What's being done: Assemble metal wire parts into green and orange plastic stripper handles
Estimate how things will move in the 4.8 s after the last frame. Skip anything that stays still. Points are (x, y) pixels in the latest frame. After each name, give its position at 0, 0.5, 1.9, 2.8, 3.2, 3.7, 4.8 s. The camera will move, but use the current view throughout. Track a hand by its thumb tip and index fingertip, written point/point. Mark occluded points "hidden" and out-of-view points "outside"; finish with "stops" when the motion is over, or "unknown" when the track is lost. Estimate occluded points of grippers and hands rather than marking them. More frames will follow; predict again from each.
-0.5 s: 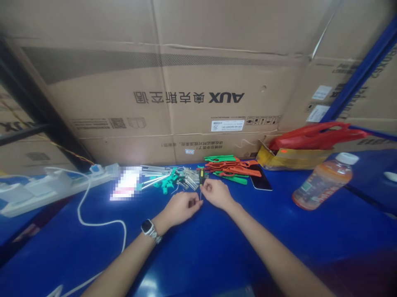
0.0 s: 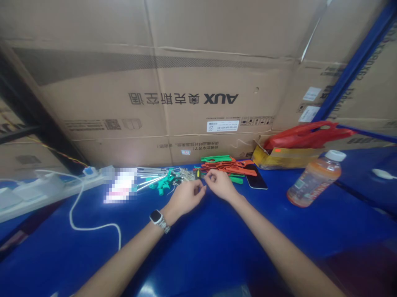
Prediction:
green plastic handle shell: (216, 158) (213, 159) (177, 204) (176, 205) stops
silver metal tube with wire: hidden hidden hidden hidden hidden (157, 176) (157, 184)
left hand: (204, 188)/(202, 193) (205, 156)/(207, 156) (170, 210)/(164, 204) (158, 175)/(161, 173) (159, 175)/(162, 173) (157, 174)/(159, 173) (159, 184)/(151, 195)
right hand: (206, 178)/(207, 182) (218, 157)/(216, 156) (179, 209)/(178, 200) (176, 172)/(175, 173) (180, 175)/(179, 175) (179, 185)/(175, 177) (173, 205)/(177, 198)

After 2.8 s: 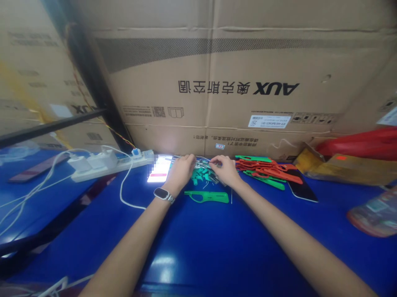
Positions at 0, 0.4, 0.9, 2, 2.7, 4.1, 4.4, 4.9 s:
silver metal tube with wire: hidden hidden (194, 165) (195, 172) (190, 183) (169, 183) stops
left hand: (193, 164)/(196, 163) (196, 164)/(198, 162) (196, 163)/(198, 162) (197, 173)/(188, 182) (194, 180)/(188, 188) (202, 196)/(204, 197) stops
right hand: (210, 164)/(209, 164) (214, 167)/(213, 167) (213, 177)/(209, 168) (210, 196)/(212, 190) (209, 193)/(213, 197) (209, 196)/(209, 194) stops

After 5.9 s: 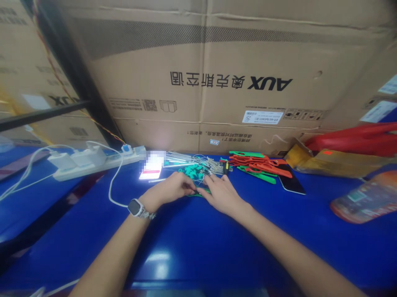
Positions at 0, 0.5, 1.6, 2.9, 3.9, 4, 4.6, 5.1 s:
right hand: (198, 189)/(204, 186) (203, 187)/(209, 186) (203, 187)/(208, 187) (211, 189)/(207, 182) (209, 196)/(206, 188) stops

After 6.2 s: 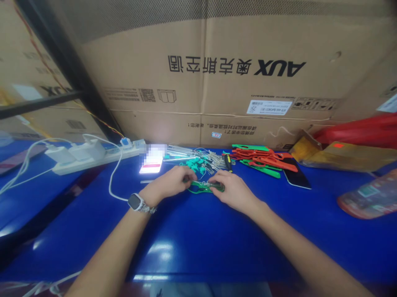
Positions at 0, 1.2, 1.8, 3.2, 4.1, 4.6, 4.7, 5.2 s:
small teal plastic trigger: hidden hidden (192, 167) (199, 170) (198, 184) stops
left hand: (188, 183)/(197, 182) (191, 172)/(191, 174) (195, 171)/(199, 164) (202, 174)/(205, 169) (194, 184)/(196, 184) (191, 186)/(193, 187) (192, 186)/(194, 187) (193, 185)/(196, 186)
right hand: (212, 188)/(207, 184) (213, 178)/(208, 175) (206, 170)/(209, 174) (206, 185)/(205, 184) (205, 189)/(201, 189) stops

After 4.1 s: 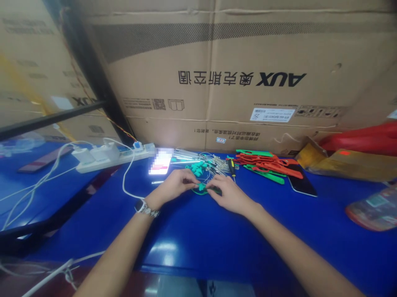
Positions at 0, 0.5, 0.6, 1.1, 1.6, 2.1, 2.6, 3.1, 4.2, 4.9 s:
left hand: (198, 187)/(200, 186) (195, 189)/(197, 189) (196, 188)/(197, 190) (197, 187)/(200, 188) (196, 188)/(200, 185) (197, 193)/(195, 194) (197, 193)/(194, 195) (196, 193)/(193, 195) (198, 190)/(200, 194) (197, 190)/(199, 193)

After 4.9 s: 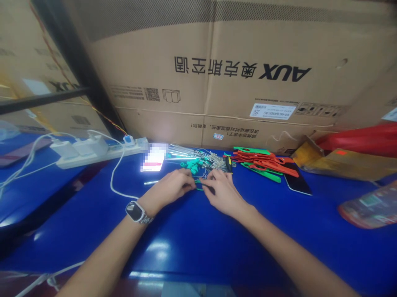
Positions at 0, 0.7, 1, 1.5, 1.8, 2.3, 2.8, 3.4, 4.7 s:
green plastic handle shell: (200, 185) (208, 184) (205, 186) (210, 186) (211, 186) (208, 185) (206, 186) stops
small metal part with thin wire: hidden hidden hidden (209, 172) (208, 174) (208, 181) stops
left hand: (193, 187)/(195, 191) (201, 190)/(202, 184) (199, 191)/(199, 186) (195, 178)/(195, 176) (204, 191)/(203, 187) (203, 189)/(202, 185) stops
right hand: (204, 186)/(198, 183) (215, 188)/(212, 187) (215, 187)/(210, 184) (214, 178)/(211, 175) (212, 178)/(211, 175) (212, 184)/(209, 183) (213, 186)/(209, 184) stops

